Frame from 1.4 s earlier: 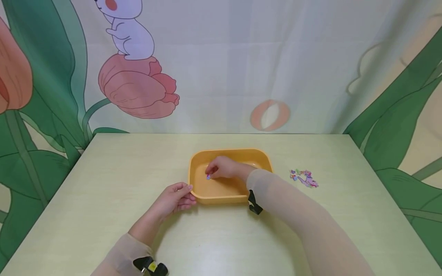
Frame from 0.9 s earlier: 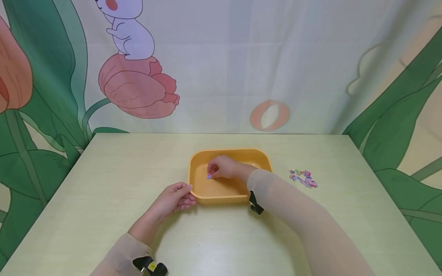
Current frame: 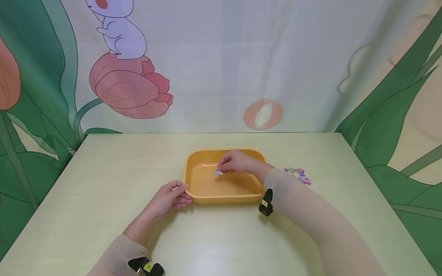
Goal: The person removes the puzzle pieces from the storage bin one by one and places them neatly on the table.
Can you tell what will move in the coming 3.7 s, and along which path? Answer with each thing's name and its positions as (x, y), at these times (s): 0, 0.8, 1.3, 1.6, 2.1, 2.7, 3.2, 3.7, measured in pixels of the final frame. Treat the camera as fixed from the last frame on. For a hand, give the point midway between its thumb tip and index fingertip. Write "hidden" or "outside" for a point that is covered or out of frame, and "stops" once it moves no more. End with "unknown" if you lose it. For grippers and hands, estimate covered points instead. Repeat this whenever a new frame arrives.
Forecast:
small purple puzzle piece: (218, 172) (238, 169) (254, 166) (261, 169) (273, 170) (286, 171) (301, 171) (310, 174)
right hand: (219, 167) (238, 163) (252, 162) (259, 163) (270, 164) (284, 166) (297, 166) (304, 169)

